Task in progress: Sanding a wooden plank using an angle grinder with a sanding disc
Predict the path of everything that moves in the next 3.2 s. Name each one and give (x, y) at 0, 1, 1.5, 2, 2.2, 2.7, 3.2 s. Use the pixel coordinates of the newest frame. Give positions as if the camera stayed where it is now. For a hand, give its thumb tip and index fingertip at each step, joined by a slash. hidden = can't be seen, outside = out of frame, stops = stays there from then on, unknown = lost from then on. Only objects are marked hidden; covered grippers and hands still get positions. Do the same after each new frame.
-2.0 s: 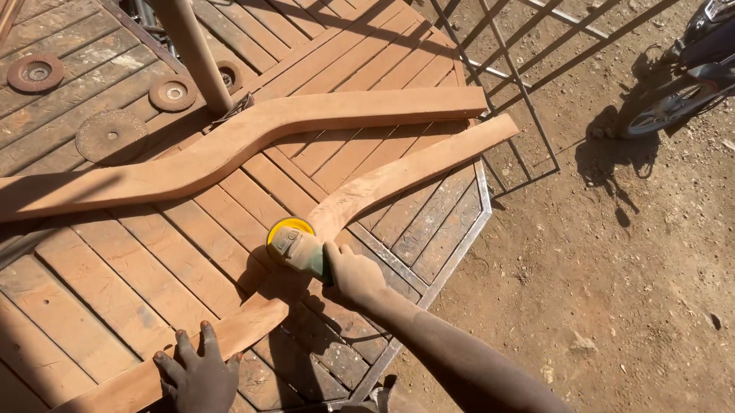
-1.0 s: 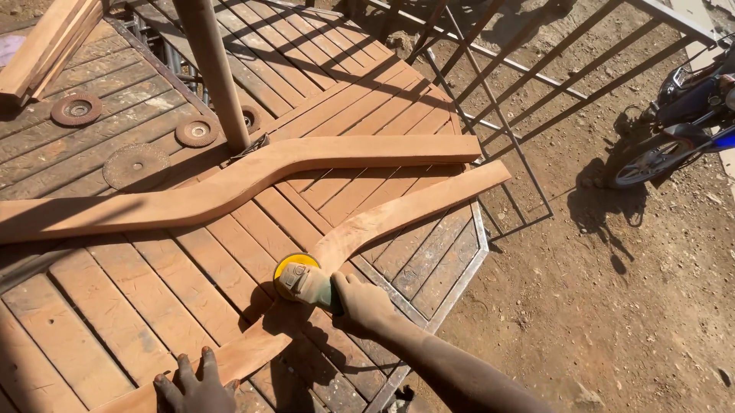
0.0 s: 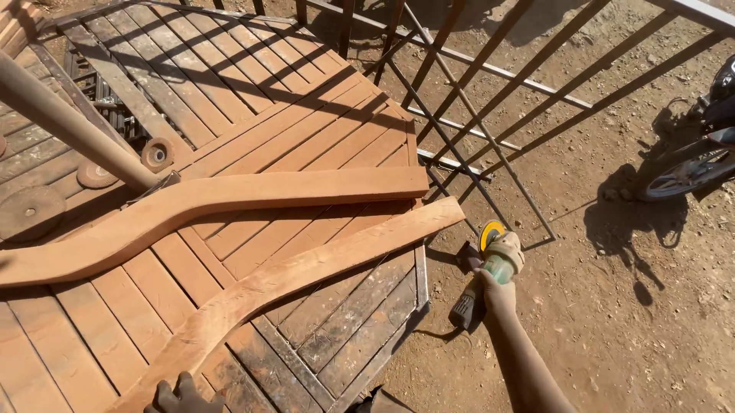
green angle grinder: (494, 273) (303, 354) (262, 388) (289, 408) (292, 389) (292, 389) (297, 344)
curved light wooden plank: (188, 353) (175, 369) stops
right hand: (474, 268)/(490, 274) (287, 369)/(288, 376) (249, 412)/outside outside/(282, 400) outside/(293, 393) outside/(285, 388) (306, 370)/(301, 341)

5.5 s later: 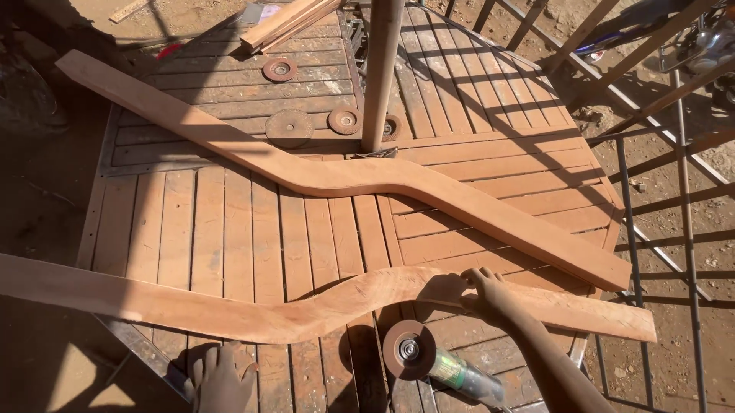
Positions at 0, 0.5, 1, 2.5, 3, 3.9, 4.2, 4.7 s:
curved light wooden plank: (327, 310) (323, 308) (313, 270) (352, 179) (353, 182) (358, 157) (363, 173) (340, 165)
right hand: (465, 300)/(461, 279) (435, 304)/(431, 264) (435, 258)/(437, 238) (462, 221)/(478, 187) (467, 226)/(475, 179) (471, 223)/(483, 191) (474, 217)/(479, 192) (454, 195)/(454, 170)

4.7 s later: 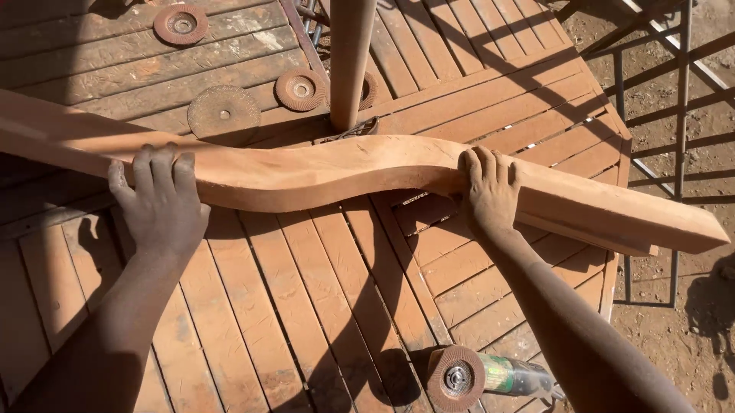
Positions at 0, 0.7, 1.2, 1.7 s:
curved light wooden plank: (316, 174) (295, 204) stops
left hand: (181, 187)/(184, 156) (302, 395)/(292, 365) (272, 351)/(263, 338) (278, 378)/(271, 367)
right hand: (471, 184)/(468, 152) (329, 364)/(327, 322) (342, 381)/(333, 344) (344, 402)/(346, 371)

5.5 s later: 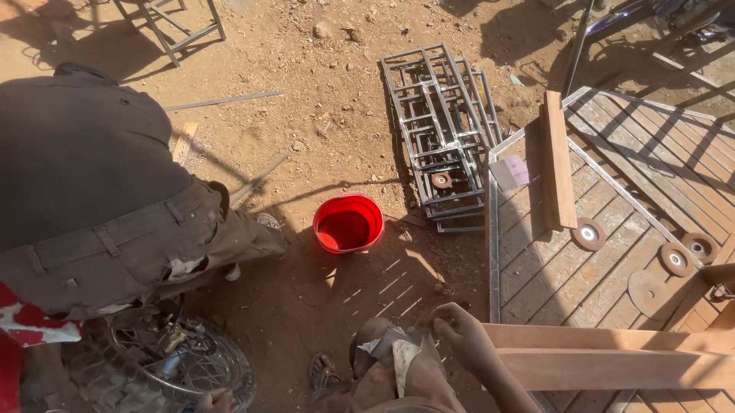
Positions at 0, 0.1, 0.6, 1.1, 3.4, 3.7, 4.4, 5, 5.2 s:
left hand: (230, 389)/(227, 389) (233, 355)/(234, 360) (296, 253)/(298, 261) (295, 184)/(297, 187) unknown
right hand: (438, 324)/(432, 324) (435, 308)/(430, 307) (424, 221)/(420, 221) (418, 164)/(415, 165) unknown

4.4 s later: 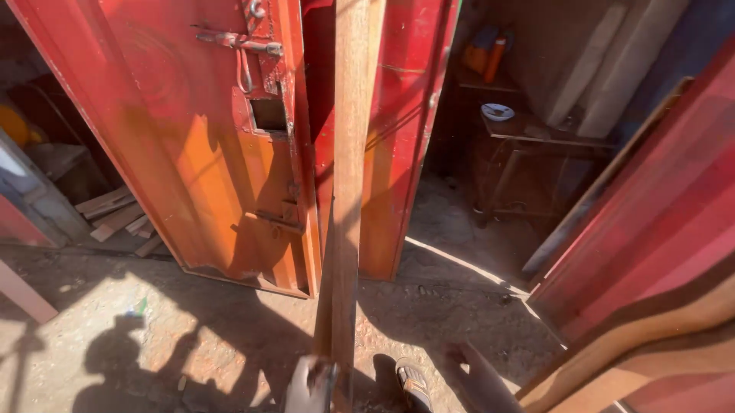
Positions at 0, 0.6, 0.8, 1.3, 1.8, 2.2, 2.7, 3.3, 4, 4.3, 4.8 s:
pair of dark straight planks: (347, 206) (341, 87) (343, 86) (331, 131) (332, 280) (373, 239) (523, 235) outside outside outside hidden
left hand: (340, 323)/(332, 320) (358, 100)/(318, 94) (358, 105)/(314, 89) (361, 104)/(278, 119) (416, 334)/(294, 393) (405, 309)/(352, 362) (644, 320)/(489, 372) unknown
right hand: (440, 355)/(441, 344) (371, 43)/(340, 68) (373, 44)/(333, 65) (337, 138)/(333, 134) (378, 220)/(295, 214) (438, 160)/(320, 154) (578, 91)/(399, 135) outside outside outside unknown

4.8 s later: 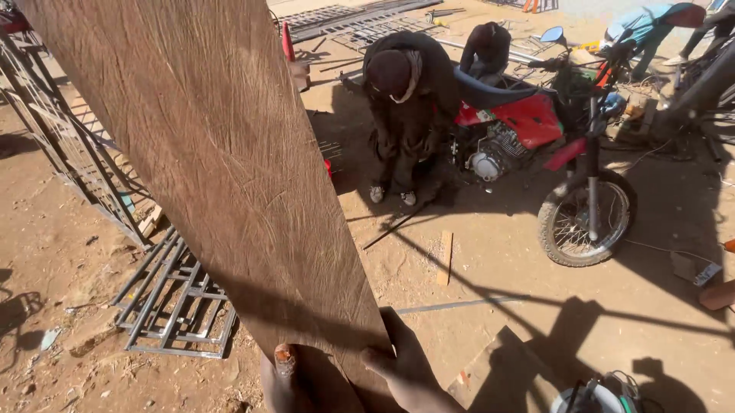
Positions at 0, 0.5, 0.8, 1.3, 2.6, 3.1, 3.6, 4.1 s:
pair of dark straight planks: (316, 321) (292, 109) (292, 48) outside outside outside outside outside
left hand: (281, 335)/(310, 335) (267, 87)/(270, 101) (272, 20)/(271, 27) outside outside outside outside outside
right hand: (368, 352)/(360, 317) (314, 140)/(319, 130) (312, 53)/(313, 53) (309, 4)/(316, 4) outside outside outside outside

